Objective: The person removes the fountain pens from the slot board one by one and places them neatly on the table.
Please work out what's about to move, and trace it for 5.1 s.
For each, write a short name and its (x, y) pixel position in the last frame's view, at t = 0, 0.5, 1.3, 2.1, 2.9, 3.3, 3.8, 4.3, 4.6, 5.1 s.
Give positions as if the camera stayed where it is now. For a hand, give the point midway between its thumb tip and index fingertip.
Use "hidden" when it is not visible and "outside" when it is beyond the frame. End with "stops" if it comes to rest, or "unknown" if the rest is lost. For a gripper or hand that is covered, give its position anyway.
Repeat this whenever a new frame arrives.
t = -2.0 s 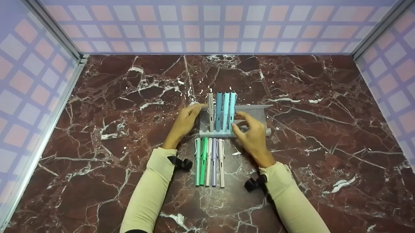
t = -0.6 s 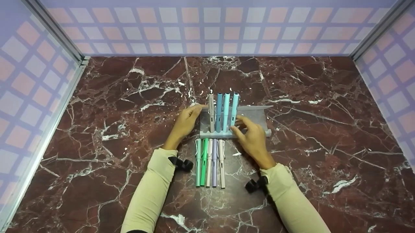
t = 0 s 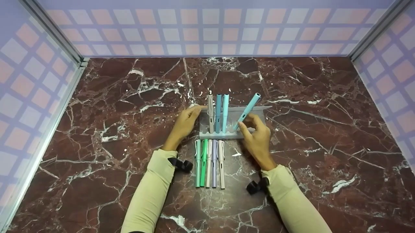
light blue fountain pen: (247, 111) (258, 116) (272, 120) (261, 131) (242, 153) (240, 156) (232, 162) (227, 163) stops
right hand: (238, 117) (250, 122) (263, 125) (254, 136) (237, 157) (236, 159) (229, 166) (225, 167) stops

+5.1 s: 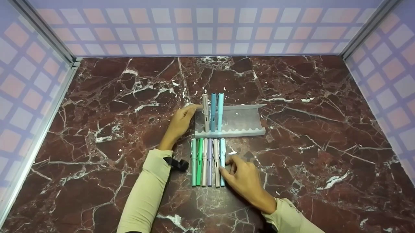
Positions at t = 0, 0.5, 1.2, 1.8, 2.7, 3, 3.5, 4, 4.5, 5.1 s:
light turquoise fountain pen: (220, 113) (220, 113) (220, 113) (220, 113) (220, 113) (220, 113) (221, 112) (221, 112) (232, 111) (243, 120)
right hand: (221, 164) (221, 160) (222, 159) (224, 149) (223, 123) (221, 119) (218, 118) (218, 119) (225, 116) (236, 126)

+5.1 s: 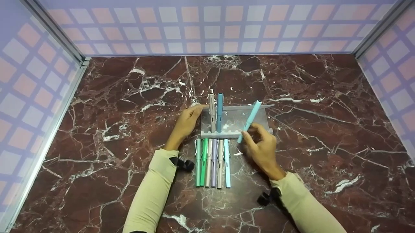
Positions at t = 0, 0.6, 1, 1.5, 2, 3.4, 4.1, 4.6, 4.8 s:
light turquoise fountain pen: (250, 121) (260, 126) (256, 131) (248, 153) (242, 158) (235, 163) stops
right hand: (242, 126) (253, 131) (249, 137) (242, 158) (241, 163) (233, 167) (235, 163) (235, 152) (233, 145)

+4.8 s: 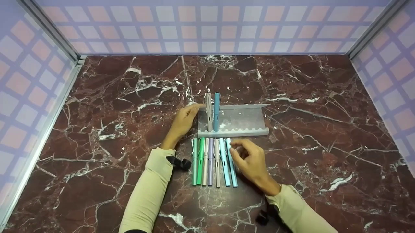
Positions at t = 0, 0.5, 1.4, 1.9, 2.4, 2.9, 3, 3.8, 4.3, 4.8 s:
dark blue fountain pen: (217, 111) (217, 111) (217, 111) (217, 112) (217, 111) (233, 108) stops
right hand: (229, 144) (229, 134) (217, 126) (213, 128) (213, 129) (219, 124) (221, 124) (230, 119) stops

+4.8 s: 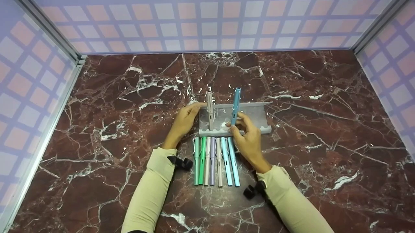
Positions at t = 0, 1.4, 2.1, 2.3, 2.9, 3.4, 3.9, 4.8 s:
dark blue fountain pen: (236, 107) (259, 118) (261, 140) (254, 147) (244, 158) stops
right hand: (230, 118) (252, 125) (256, 139) (250, 145) (243, 156) (241, 157) (244, 151) (242, 125)

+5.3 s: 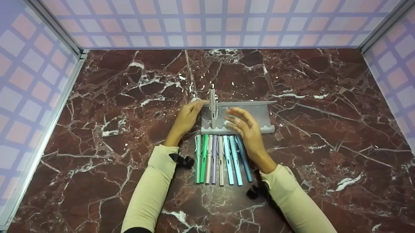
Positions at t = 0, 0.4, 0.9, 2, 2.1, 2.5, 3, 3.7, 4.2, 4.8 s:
pale beige fountain pen: (213, 109) (213, 109) (213, 108) (225, 104) (227, 104) (239, 106) (249, 110) (259, 126) (261, 125) (271, 134)
right hand: (230, 111) (217, 114) (210, 122) (222, 113) (224, 114) (232, 113) (240, 113) (254, 130) (258, 120) (268, 129)

